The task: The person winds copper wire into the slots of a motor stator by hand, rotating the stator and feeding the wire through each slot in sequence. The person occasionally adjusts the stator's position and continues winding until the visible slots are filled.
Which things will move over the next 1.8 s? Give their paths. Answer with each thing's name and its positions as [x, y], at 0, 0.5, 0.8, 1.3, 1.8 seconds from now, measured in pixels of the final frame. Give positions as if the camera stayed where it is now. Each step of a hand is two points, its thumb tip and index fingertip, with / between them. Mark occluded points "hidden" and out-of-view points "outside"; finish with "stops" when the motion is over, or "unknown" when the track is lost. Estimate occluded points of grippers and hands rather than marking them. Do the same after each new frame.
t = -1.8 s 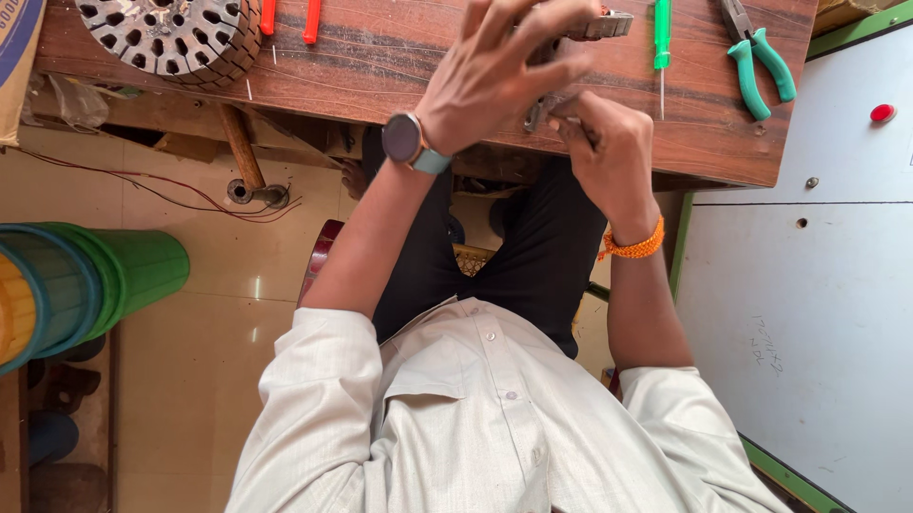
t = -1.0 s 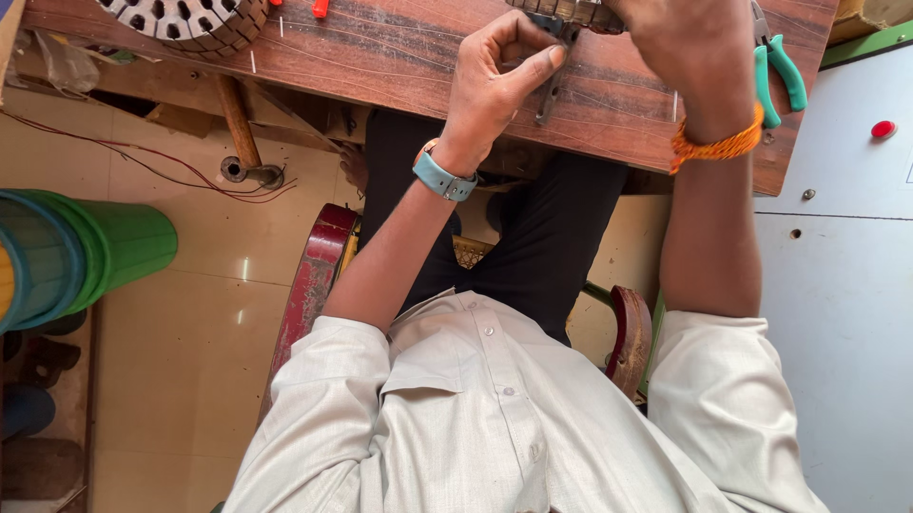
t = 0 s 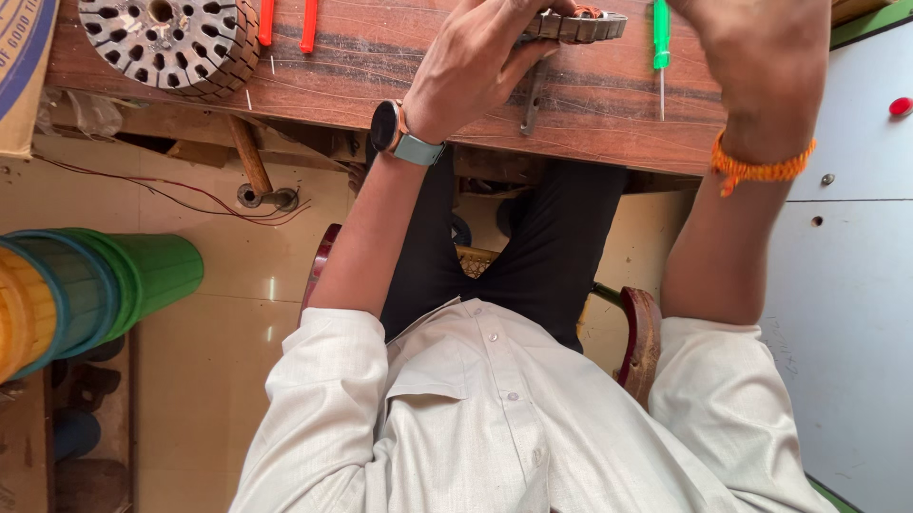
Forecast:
motor stator with copper coils and white slot liners: [564, 24] [567, 22] [570, 18] [556, 3] outside
thin copper wire: hidden [559, 95] [531, 89] [527, 86] [521, 82]
left hand: [548, 47]/outside [549, 44]/outside [551, 41]/outside [530, 50]/outside [516, 22]/outside
right hand: [673, 6]/[686, 9] [567, 94]/[572, 92] [540, 88]/[543, 87] [535, 87]/[534, 80] [525, 89]/[528, 82]

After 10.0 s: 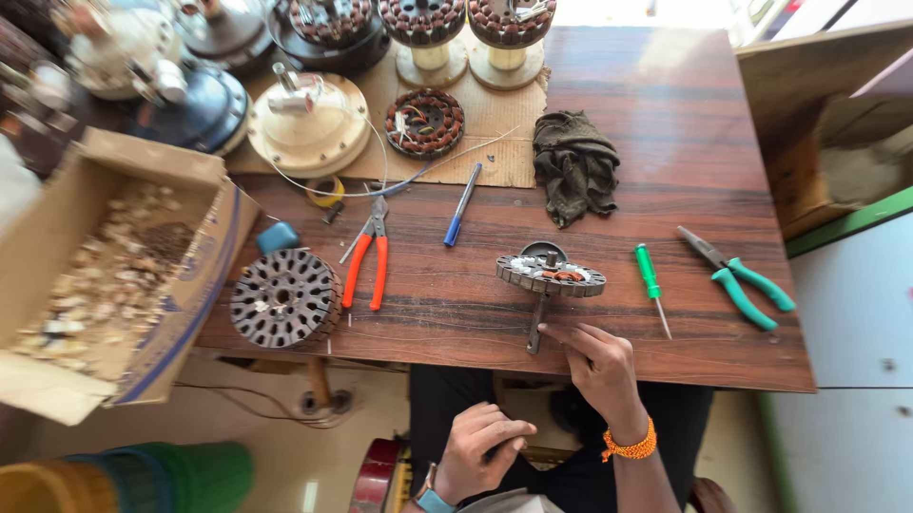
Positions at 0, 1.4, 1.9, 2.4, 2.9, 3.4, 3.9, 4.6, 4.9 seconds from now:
motor stator with copper coils and white slot liners: [551, 274] [551, 274] [551, 274] [556, 284] stops
thin copper wire: [541, 325] [539, 341] [546, 338] [563, 355] [541, 299] [552, 259] [603, 252] [560, 326] [551, 356]
right hand: [572, 341]/[548, 322] [575, 359]/[550, 340] [574, 360]/[556, 339] [580, 363]/[574, 348] [554, 300]/[554, 289] [562, 256]/[558, 250] [619, 247]/[614, 241] [576, 331]/[570, 325] [561, 361]/[562, 351]

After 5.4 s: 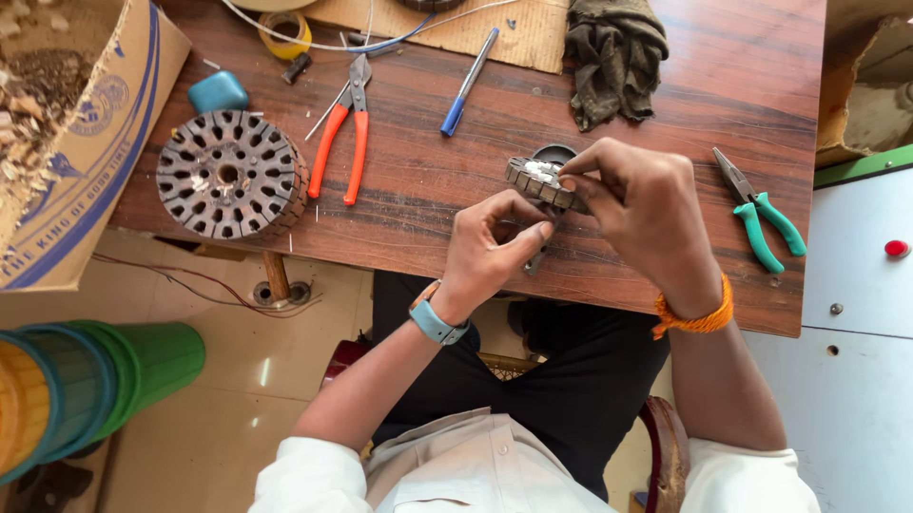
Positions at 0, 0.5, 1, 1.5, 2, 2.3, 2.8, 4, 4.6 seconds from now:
thin copper wire: [559, 180] [603, 155] [588, 219] [542, 272] [565, 183] [557, 161] [621, 170] [572, 257] [570, 175]
left hand: [546, 229]/[543, 227] [548, 220]/[547, 206] [563, 221]/[599, 154] [548, 272]/[568, 245] [540, 233]/[539, 226] [538, 227]/[535, 222] [552, 221]/[562, 207] [551, 252]/[539, 242] [549, 223]/[550, 228]
right hand: [573, 178]/[575, 170] [620, 144]/[622, 140] [605, 236]/[605, 226] [550, 280]/[559, 274] [573, 179]/[580, 173] [570, 156]/[572, 147] [659, 158]/[660, 153] [583, 260]/[587, 254] [582, 168]/[581, 159]

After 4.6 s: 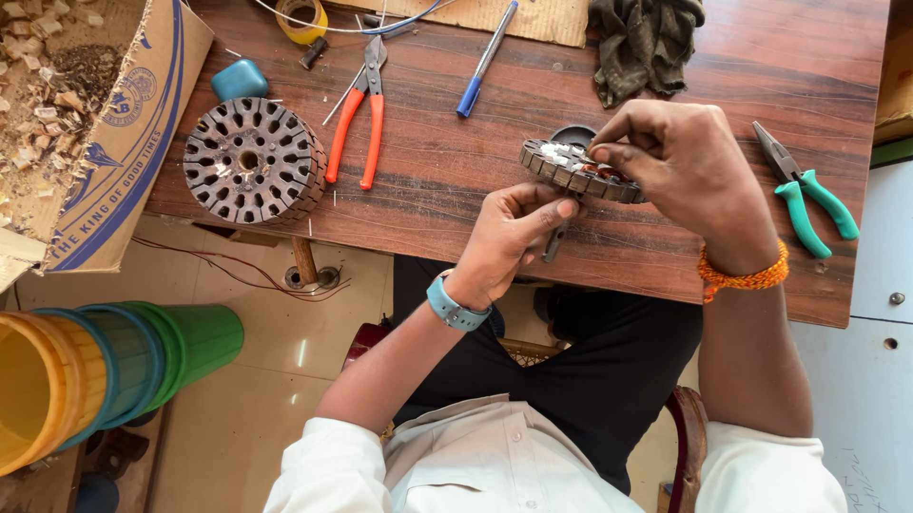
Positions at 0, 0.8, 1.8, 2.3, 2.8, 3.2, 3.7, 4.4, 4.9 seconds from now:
thin copper wire: [589, 155] [668, 154] [610, 207] [556, 241] [549, 240] [545, 235] [607, 238] [599, 121] [648, 107]
left hand: [567, 206]/[568, 211] [577, 205]/[600, 174] [584, 198]/[614, 164] [573, 189]/[613, 157] [553, 175]/[604, 141] [548, 208]/[580, 199] [545, 209]/[558, 200] [569, 196]/[566, 195] [562, 186]/[559, 180]
right hand: [602, 148]/[601, 138] [705, 162]/[706, 154] [629, 228]/[627, 221] [559, 248]/[569, 244] [554, 254]/[561, 250] [560, 254]/[556, 238] [629, 251]/[631, 241] [609, 108]/[606, 105] [688, 72]/[687, 69]

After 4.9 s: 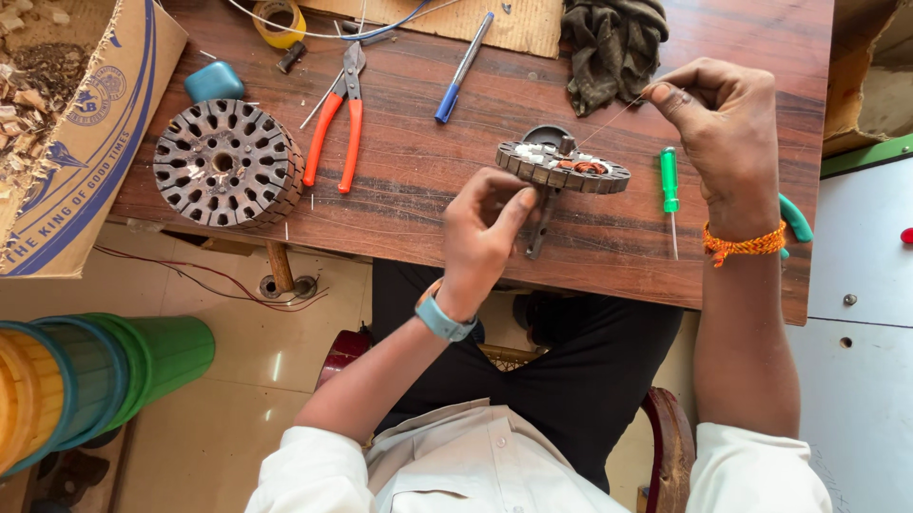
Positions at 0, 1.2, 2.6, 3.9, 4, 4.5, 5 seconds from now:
thin copper wire: [613, 118] [642, 144] [536, 267] [571, 127] [577, 122] [598, 112] [650, 126]
left hand: [533, 193]/[531, 187] [554, 195]/[573, 155] [529, 244]/[553, 232] [527, 197]/[540, 200] [527, 193]/[540, 196] [531, 192]/[537, 191] [554, 196]/[589, 117]
right hand: [649, 86]/[648, 83] [682, 128]/[681, 120] [548, 284]/[545, 271] [579, 114]/[576, 109] [588, 101]/[587, 94] [627, 86]/[627, 76] [692, 108]/[696, 100]

